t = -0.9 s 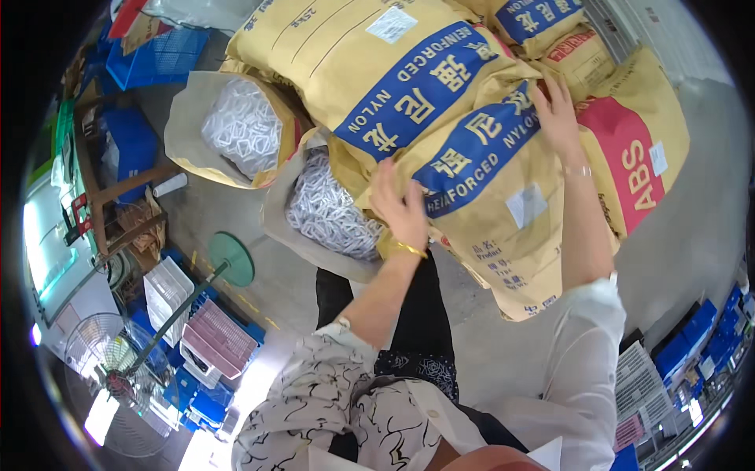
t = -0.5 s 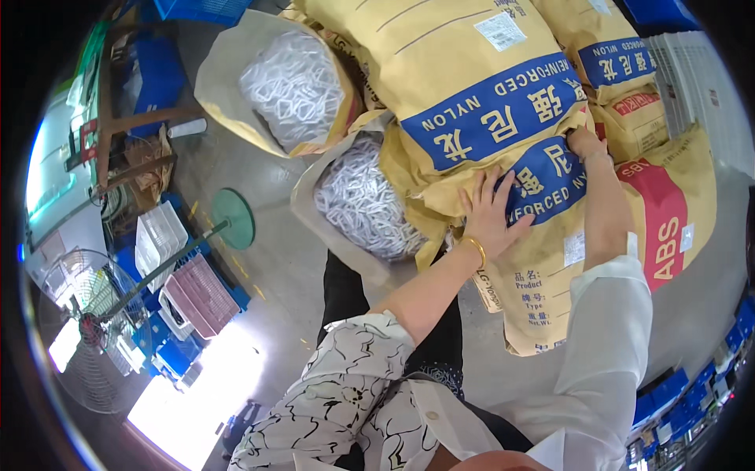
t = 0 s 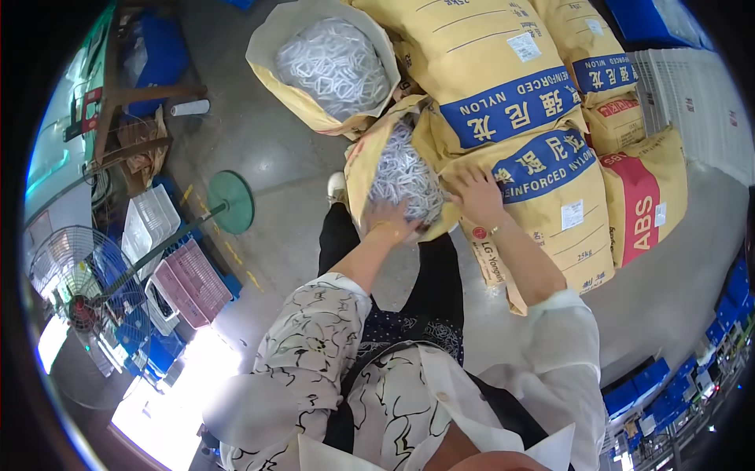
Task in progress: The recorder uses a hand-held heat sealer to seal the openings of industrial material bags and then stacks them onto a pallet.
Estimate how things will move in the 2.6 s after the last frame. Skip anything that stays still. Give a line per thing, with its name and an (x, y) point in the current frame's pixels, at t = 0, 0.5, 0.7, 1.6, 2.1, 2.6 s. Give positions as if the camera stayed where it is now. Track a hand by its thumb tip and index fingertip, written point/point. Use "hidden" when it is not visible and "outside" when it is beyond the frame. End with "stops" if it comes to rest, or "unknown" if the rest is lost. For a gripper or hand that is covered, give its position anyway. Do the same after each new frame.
open yellow sack full of white plastic parts: (328, 68) (328, 68) (328, 68) (351, 43) (384, 55) (332, 62)
open yellow LG sack of white plastic parts: (399, 177) (389, 174) (385, 171) (416, 148) stops
left hand: (419, 220)/(403, 194) (371, 254)/(372, 241) (316, 245)/(324, 234) outside outside (278, 37)/(278, 27)
right hand: (462, 187)/(464, 173) (461, 165)/(478, 160) (399, 222)/(409, 221) (286, 46)/(280, 65) (325, 19)/(323, 10) (276, 38)/(275, 33)

